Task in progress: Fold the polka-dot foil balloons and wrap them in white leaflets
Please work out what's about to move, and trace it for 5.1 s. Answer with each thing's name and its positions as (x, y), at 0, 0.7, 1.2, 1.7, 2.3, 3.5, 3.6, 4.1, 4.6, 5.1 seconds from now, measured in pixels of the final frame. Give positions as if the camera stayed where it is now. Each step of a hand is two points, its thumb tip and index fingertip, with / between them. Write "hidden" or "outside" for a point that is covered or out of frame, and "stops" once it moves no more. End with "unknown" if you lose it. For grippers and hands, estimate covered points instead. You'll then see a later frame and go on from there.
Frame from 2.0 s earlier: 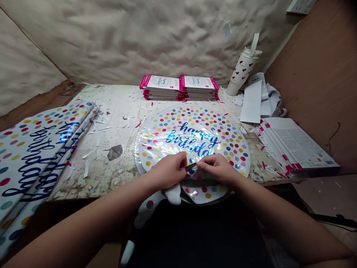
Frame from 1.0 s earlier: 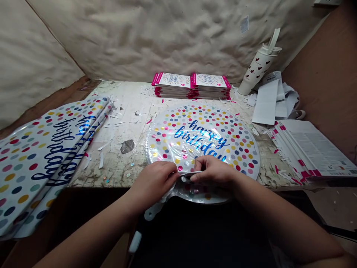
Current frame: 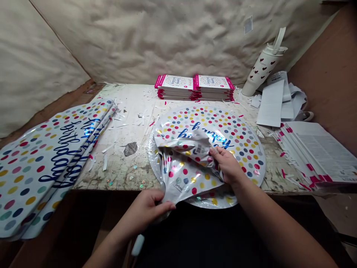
polka-dot happy birthday foil balloon: (205, 147) (202, 151) (204, 131) (205, 127) (204, 128) (180, 129) (179, 129) (181, 126) (245, 87) (202, 143)
left hand: (173, 203)/(160, 214) (164, 172)/(178, 166) (170, 142)/(167, 146) (165, 126)/(161, 133) (186, 156)/(186, 143) (199, 178)/(200, 169) (184, 179)/(182, 178) (168, 146)/(169, 146) (184, 151)/(185, 144) (193, 156)/(196, 162)
right hand: (208, 151)/(207, 155) (262, 170)/(252, 157) (249, 131)/(248, 138) (243, 130)/(248, 132) (189, 151)/(188, 137) (165, 154)/(164, 138) (166, 157)/(164, 143) (176, 143)/(174, 142) (255, 118)/(251, 106) (216, 161)/(204, 152)

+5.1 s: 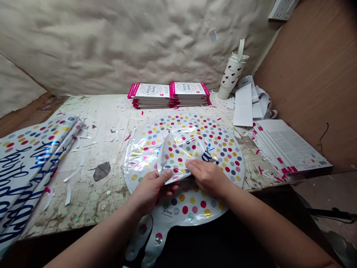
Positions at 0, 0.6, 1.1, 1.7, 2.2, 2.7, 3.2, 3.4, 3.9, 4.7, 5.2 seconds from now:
polka-dot happy birthday foil balloon: (182, 155) (205, 141) (183, 144) (182, 153) (184, 178) (189, 174) (188, 175) (188, 173) (190, 172) (186, 161) (184, 161)
left hand: (174, 171)/(177, 176) (212, 168)/(213, 154) (195, 177)/(198, 166) (166, 194)/(170, 185) (199, 167)/(207, 161) (190, 143)/(190, 138) (199, 146)/(193, 147) (201, 144)/(194, 145) (198, 143)/(198, 143) (170, 158)/(176, 147) (196, 198)/(195, 169)
right hand: (196, 172)/(184, 164) (234, 132)/(233, 132) (190, 164)/(179, 155) (188, 178)/(178, 170) (204, 176)/(194, 173) (210, 177)/(199, 174) (211, 178)/(199, 175) (211, 177)/(200, 175) (214, 176)/(203, 176) (215, 150)/(220, 159) (201, 162)/(201, 147)

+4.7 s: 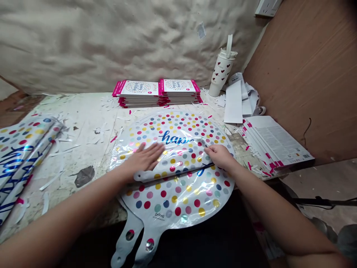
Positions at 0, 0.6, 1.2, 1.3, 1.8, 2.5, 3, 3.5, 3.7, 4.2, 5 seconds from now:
polka-dot happy birthday foil balloon: (176, 162) (174, 162) (174, 164) (180, 177) (180, 184) (174, 154) (181, 155) (175, 154) (191, 185) (192, 184) (208, 148)
white printed leaflet sleeve with pink trim: (280, 140) (280, 140) (280, 140) (280, 140) (280, 140) (280, 140) (280, 140) (283, 139) (242, 145) (203, 157) (170, 193)
left hand: (159, 159)/(166, 148) (186, 198)/(185, 169) (173, 179)/(178, 164) (171, 185)/(181, 169) (164, 194)/(176, 187) (174, 160)/(166, 163) (170, 162)/(164, 164) (170, 163)/(173, 153) (171, 190)/(177, 186) (185, 176)/(186, 174) (176, 186)/(171, 190)
right hand: (205, 149)/(211, 157) (191, 162)/(192, 147) (198, 186)/(193, 173) (200, 181)/(209, 155) (194, 186)/(183, 183) (179, 161)/(182, 146) (180, 158)/(185, 145) (261, 139)/(267, 136) (234, 151)/(232, 145) (206, 184)/(193, 172) (209, 149)/(209, 147)

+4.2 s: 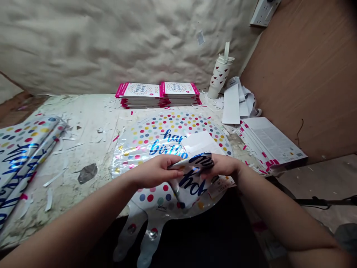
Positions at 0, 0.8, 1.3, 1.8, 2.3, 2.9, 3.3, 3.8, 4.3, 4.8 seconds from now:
polka-dot happy birthday foil balloon: (192, 179) (207, 147) (201, 148) (199, 154) (196, 154) (170, 149) hidden hidden hidden hidden
white printed leaflet sleeve with pink trim: (203, 153) (172, 186) (174, 191) (173, 193) (177, 181) (179, 134) (185, 184) (186, 184) (186, 185) (167, 157)
left hand: (185, 171)/(187, 170) (177, 182)/(172, 185) (189, 169)/(186, 165) (187, 168)/(185, 169) (185, 159)/(186, 159) (169, 157)/(155, 126) (168, 160)/(167, 167) (174, 170)/(173, 179) (175, 172)/(175, 182) (169, 183)/(158, 162)
right hand: (205, 179)/(193, 168) (208, 148)/(208, 147) (203, 150)/(202, 149) (199, 155)/(195, 153) (192, 151)/(193, 152) (194, 149)/(192, 139) (194, 134)/(193, 142) (180, 161)/(176, 164) (185, 166)/(185, 170) (189, 176)/(180, 160)

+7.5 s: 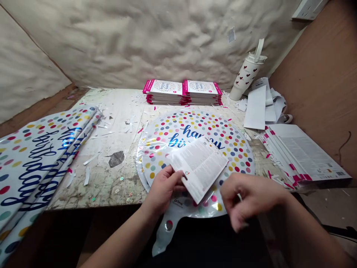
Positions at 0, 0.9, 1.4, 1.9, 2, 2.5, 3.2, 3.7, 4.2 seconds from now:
polka-dot happy birthday foil balloon: (195, 153) (195, 153) (195, 153) (197, 159) (197, 158) (199, 155) (198, 150) (195, 154) (198, 136)
white printed leaflet sleeve with pink trim: (198, 168) (203, 87) (199, 89) stops
left hand: (187, 172)/(186, 170) (183, 187)/(189, 177) (181, 189)/(190, 179) (184, 221)/(193, 188) (185, 226)/(194, 196) (193, 231)/(198, 188) outside/(204, 204) (157, 177)/(169, 174) (158, 143)/(155, 150)
right hand: (215, 208)/(216, 201) (198, 91)/(199, 93) (190, 99)/(191, 93) (204, 179)/(185, 157) (221, 211)/(199, 182) (230, 185)/(225, 187) (231, 168)/(229, 173) (249, 183)/(237, 163) (241, 141)/(243, 147)

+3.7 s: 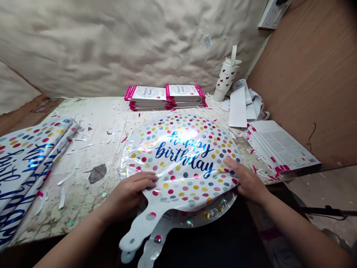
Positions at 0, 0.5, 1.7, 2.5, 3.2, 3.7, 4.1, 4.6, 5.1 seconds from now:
polka-dot happy birthday foil balloon: (184, 158) (186, 139) (179, 140) (160, 139) (156, 134) (176, 167) (177, 172) (178, 168) (180, 172)
left hand: (144, 187)/(158, 182) (143, 151)/(141, 158) (175, 166)/(169, 151) unknown
right hand: (237, 181)/(223, 162) (227, 140)/(229, 145) (226, 157)/(229, 145) (134, 177)/(137, 158) (167, 135)/(164, 134) (193, 182)/(180, 180) (194, 188)/(184, 185) (198, 185)/(187, 183) (205, 187)/(195, 184)

